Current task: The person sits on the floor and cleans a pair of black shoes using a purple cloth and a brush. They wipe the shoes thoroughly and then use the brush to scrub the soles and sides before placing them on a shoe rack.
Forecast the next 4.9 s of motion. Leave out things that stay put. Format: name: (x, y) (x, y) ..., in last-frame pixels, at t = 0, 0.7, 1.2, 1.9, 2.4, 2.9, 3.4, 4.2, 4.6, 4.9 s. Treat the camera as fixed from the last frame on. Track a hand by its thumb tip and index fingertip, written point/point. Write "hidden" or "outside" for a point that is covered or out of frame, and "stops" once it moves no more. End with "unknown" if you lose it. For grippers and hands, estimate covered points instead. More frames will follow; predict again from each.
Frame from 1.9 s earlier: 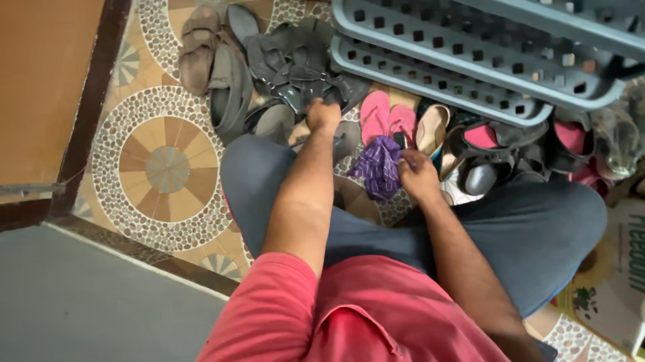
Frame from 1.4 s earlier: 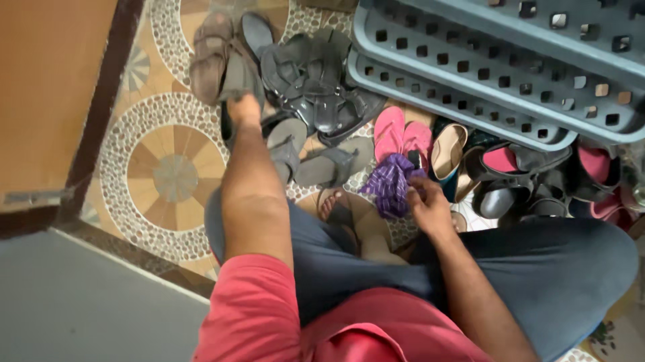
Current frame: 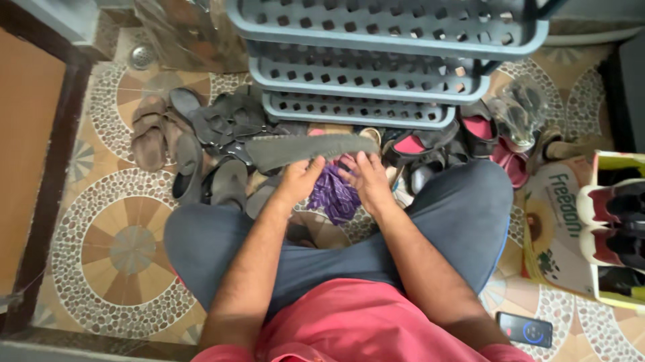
gray loafer with metal buckle: (307, 150) (342, 124) (347, 133) (275, 142) (168, 118) (158, 117) (150, 130) (129, 151) (139, 149) (166, 132)
purple cloth: (335, 193) (335, 193) (335, 193) (335, 193) (320, 199) (317, 199) (222, 196) (274, 187) (283, 177) (333, 168)
left hand: (320, 159)/(325, 148) (299, 163)/(300, 160) (298, 161)/(304, 158) (299, 157)/(303, 154) (189, 148)/(208, 131) (187, 154)/(203, 134) (175, 144)/(196, 135) (158, 151)/(181, 145) (161, 148)/(181, 140) (186, 139)/(200, 133)
right hand: (361, 157)/(356, 148) (404, 145)/(386, 137) (398, 150)/(388, 138) (325, 173)/(318, 166) (332, 194)/(351, 185) (339, 192)/(346, 187) (284, 157)/(285, 139) (291, 165)/(281, 154) (326, 158)/(318, 140) (371, 159)/(363, 141)

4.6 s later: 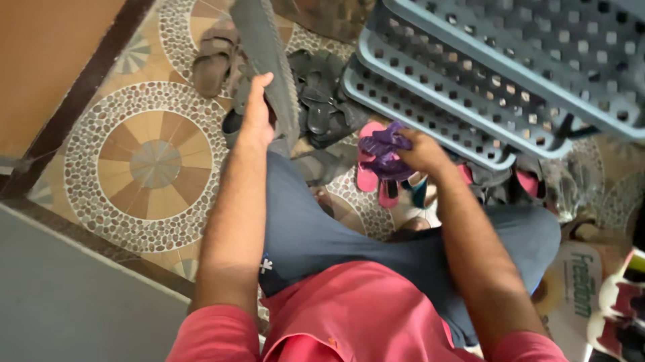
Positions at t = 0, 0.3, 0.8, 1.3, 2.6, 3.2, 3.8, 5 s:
gray loafer with metal buckle: (268, 65) (293, 60) (356, 80) (372, 97) (394, 92) (403, 121) (389, 109) (407, 138)
purple cloth: (386, 153) (471, 164) (482, 175) (459, 153) (643, 199) stops
wooden shoe brush: (392, 187) (392, 187) (392, 187) (392, 187) (491, 119) (400, 157) (447, 143) (463, 131)
left hand: (268, 74)/(283, 74) (297, 76)/(306, 75) (350, 114)/(357, 101) (368, 128)/(361, 117) (357, 87)/(374, 89) (357, 122)/(395, 124) (341, 114)/(380, 105) (376, 135)/(400, 133)
right hand: (400, 151)/(399, 132) (451, 172)/(448, 151) (463, 176)/(467, 161) (424, 178)/(432, 168) (466, 136)/(473, 127) (394, 174)/(415, 152) (428, 159)/(445, 151) (439, 154)/(450, 132)

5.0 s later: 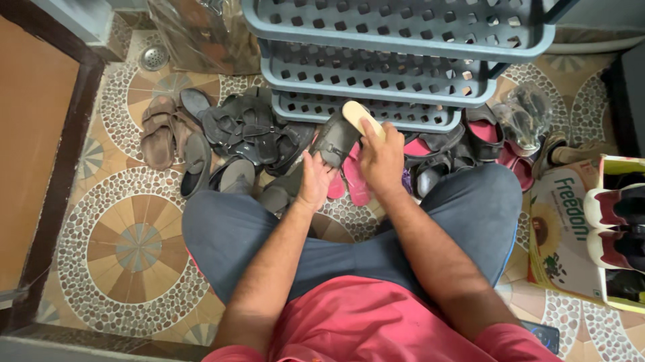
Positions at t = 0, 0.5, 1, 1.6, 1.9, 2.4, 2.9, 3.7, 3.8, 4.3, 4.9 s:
gray loafer with metal buckle: (334, 142) (334, 136) (332, 136) (339, 133) (334, 138) (332, 136) (333, 139) (325, 136) (327, 137) (324, 134) (309, 153)
wooden shoe brush: (363, 121) (338, 132) (326, 152) (331, 142) (359, 115) (358, 118) (364, 122) (344, 154) (353, 142) (345, 154) (374, 130)
left hand: (301, 151)/(328, 138) (292, 150)/(327, 138) (281, 149)/(323, 138) (285, 146)/(324, 132) (279, 147)/(325, 131) (274, 146)/(325, 132) (277, 150)/(325, 136) (273, 151)/(317, 137) (277, 151)/(319, 138) (273, 150)/(316, 136) (340, 165)/(335, 170)
right hand: (359, 147)/(356, 125) (346, 152)/(341, 134) (337, 168)/(329, 148) (340, 161)/(331, 142) (359, 141)/(359, 122) (357, 145)/(363, 122) (349, 144)/(369, 123) (332, 168)/(353, 147) (338, 157)/(359, 138) (332, 169)/(353, 149) (383, 139)/(382, 119)

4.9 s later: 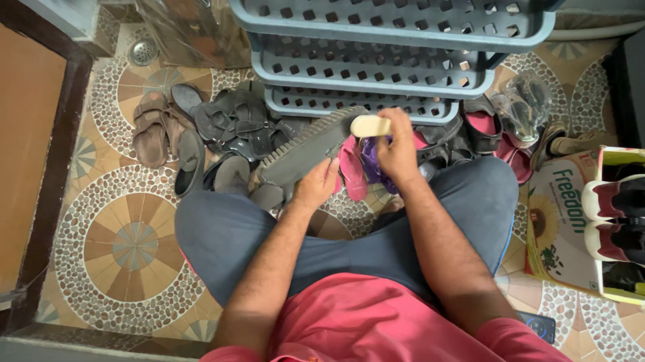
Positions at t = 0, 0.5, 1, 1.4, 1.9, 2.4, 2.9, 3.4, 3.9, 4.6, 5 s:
gray loafer with metal buckle: (305, 151) (306, 154) (306, 154) (310, 150) (304, 131) (317, 145) (314, 145) (303, 135) (318, 158) (306, 141) (295, 130)
wooden shoe brush: (371, 127) (329, 160) (326, 171) (387, 123) (321, 171) (348, 106) (336, 131) (329, 157) (311, 134) (336, 155) (339, 192)
left hand: (337, 162)/(331, 167) (338, 169)/(339, 160) (334, 174)/(333, 170) (326, 162)/(327, 165) (289, 143)/(307, 137) (306, 150)/(309, 140) (311, 151)/(311, 138) (297, 144)/(298, 129) (328, 165)/(332, 152) (299, 148)/(297, 135) (269, 138)/(287, 122)
right hand: (380, 135)/(379, 115) (352, 159)/(337, 145) (348, 164)/(333, 153) (389, 133)/(390, 114) (329, 190)/(326, 158) (345, 137)/(363, 99) (330, 158)/(348, 118) (336, 182)/(348, 146) (353, 150)/(345, 121) (350, 187)/(348, 165) (350, 200)/(353, 180)

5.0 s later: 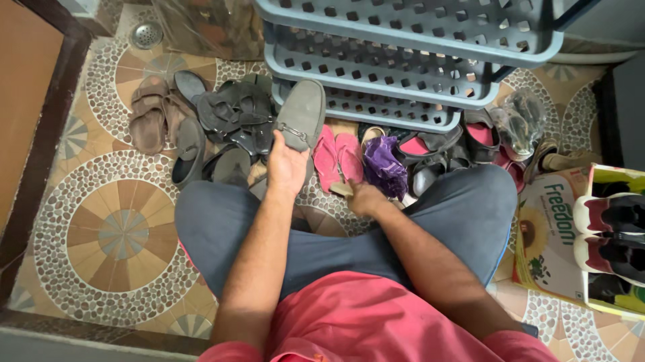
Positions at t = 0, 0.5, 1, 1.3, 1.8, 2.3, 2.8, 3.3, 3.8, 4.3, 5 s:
gray loafer with metal buckle: (299, 123) (315, 126) (314, 148) (321, 147) (334, 148) (367, 152) (305, 120) (306, 116) (322, 111) (339, 131) (332, 140)
purple cloth: (384, 166) (384, 166) (384, 166) (384, 166) (384, 166) (384, 166) (384, 166) (376, 146) (354, 104) hidden (361, 171)
wooden shoe brush: (343, 188) (373, 138) (342, 143) (337, 157) (345, 154) (347, 141) (358, 168) (332, 178) stops
left hand: (273, 130)/(292, 115) (304, 139)/(304, 123) (317, 150)/(322, 143) (315, 154)/(321, 144) (316, 149)/(330, 139) (326, 153)/(356, 154) (292, 134)/(297, 124) (291, 135)/(296, 123) (294, 127)/(314, 113) (296, 139)/(328, 126) (287, 144)/(325, 129)
right hand: (347, 197)/(350, 177) (370, 162)/(382, 139) (346, 169)/(344, 145) (348, 176)/(341, 156) (353, 170)/(346, 153) (351, 163)/(359, 139) (369, 162)/(366, 168) (392, 160)/(396, 167) (387, 135)/(391, 133) (333, 163)/(347, 144) (330, 162)/(337, 152)

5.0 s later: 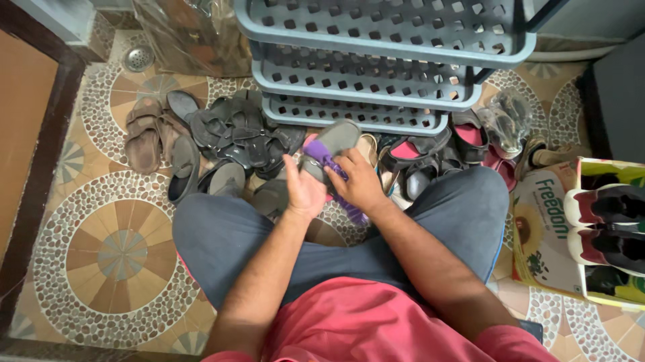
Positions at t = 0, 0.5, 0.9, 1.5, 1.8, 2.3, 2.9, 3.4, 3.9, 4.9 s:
gray loafer with metal buckle: (329, 149) (320, 150) (325, 142) (339, 147) (316, 141) (317, 142) (286, 156) (303, 172) (306, 181) (321, 176)
purple cloth: (331, 169) (351, 154) (340, 167) (322, 163) (326, 171) (324, 169) (358, 183) (330, 145) (331, 149) (402, 123)
left hand: (284, 155)/(321, 139) (282, 150)/(322, 135) (269, 156)/(321, 143) (286, 155)/(325, 146) (266, 158)/(312, 143) (271, 160)/(317, 146) (303, 153)/(307, 141) (345, 171)/(340, 152) (346, 173)/(339, 154) (352, 188)/(353, 173)
right hand: (327, 171)/(334, 161) (352, 152)/(362, 138) (320, 175)/(323, 160) (324, 173)/(326, 159) (324, 175)/(326, 162) (323, 174)/(326, 162) (346, 159)/(351, 153) (326, 163)/(339, 152) (332, 157)/(340, 150) (385, 122)/(394, 120)

